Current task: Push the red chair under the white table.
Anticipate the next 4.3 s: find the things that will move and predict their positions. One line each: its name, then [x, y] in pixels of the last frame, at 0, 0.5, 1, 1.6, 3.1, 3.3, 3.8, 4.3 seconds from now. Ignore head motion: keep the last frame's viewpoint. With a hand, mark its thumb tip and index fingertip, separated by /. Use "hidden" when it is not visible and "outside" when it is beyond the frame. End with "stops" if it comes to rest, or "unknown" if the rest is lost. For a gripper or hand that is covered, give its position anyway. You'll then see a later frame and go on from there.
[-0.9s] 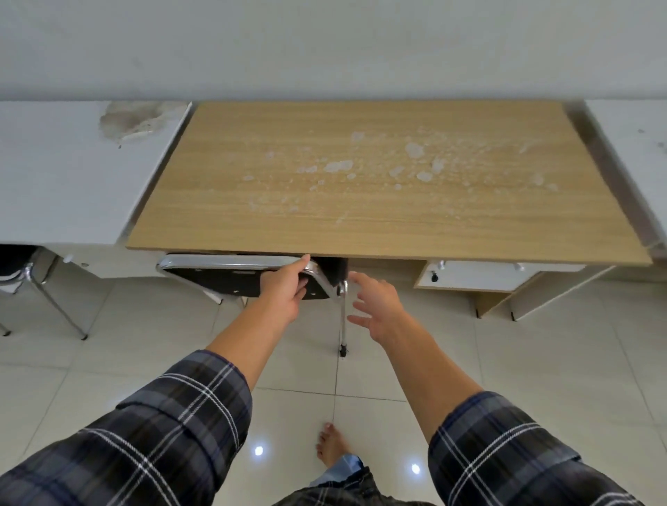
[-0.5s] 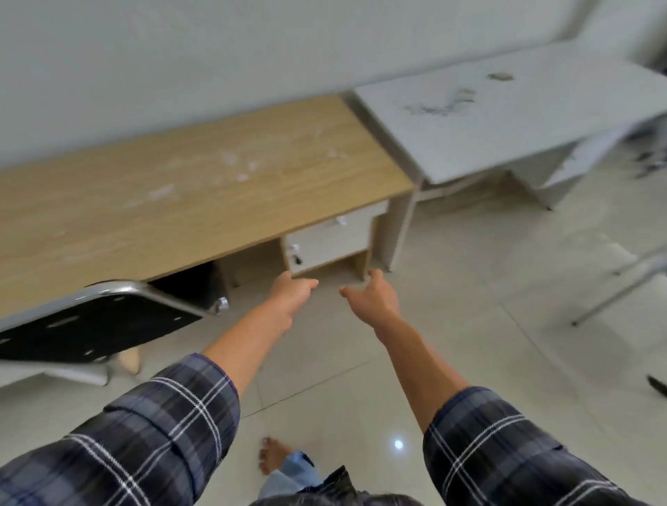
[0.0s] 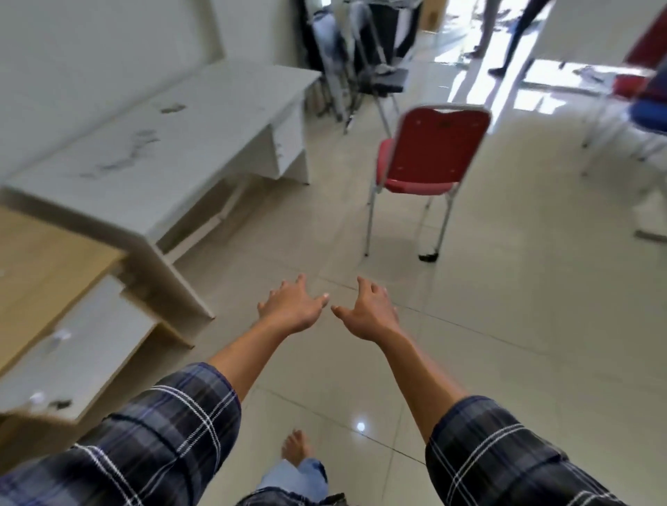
red chair with chrome frame: [425, 167] [425, 167] [425, 167] [428, 151] [416, 157] [402, 158] [352, 168] [299, 183]
left hand: [327, 291]/[300, 273] [442, 212]/[418, 199] [451, 135]/[425, 131] [426, 96]/[411, 114] [418, 119]/[417, 120] [408, 123]/[410, 120] [363, 135]/[361, 135] [305, 150]/[299, 155]
right hand: [333, 303]/[362, 275] [449, 229]/[477, 220] [465, 151]/[486, 147] [479, 95]/[485, 117] [480, 114]/[469, 130] [466, 112]/[455, 127] [409, 114]/[399, 129] [346, 119]/[339, 135]

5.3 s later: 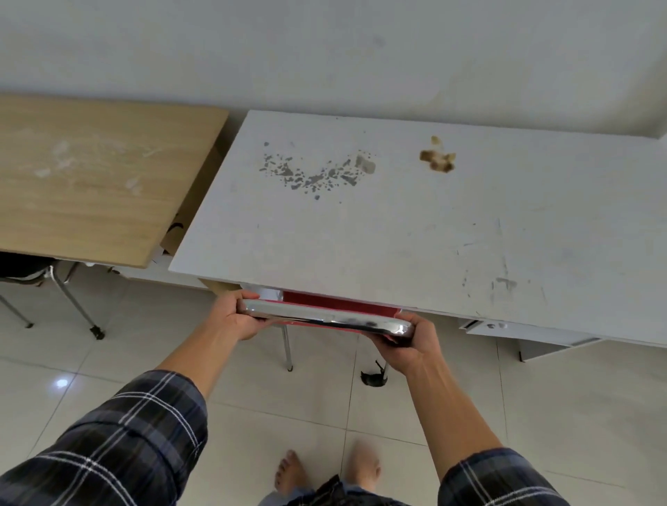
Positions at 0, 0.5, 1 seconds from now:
red chair with chrome frame: [328, 314] [328, 320] [309, 344]
left hand: [260, 308]/[263, 301] [258, 300]/[258, 300] [280, 312]/[274, 308]
right hand: [388, 323]/[384, 318] [387, 318]/[382, 318] [364, 357]/[359, 354]

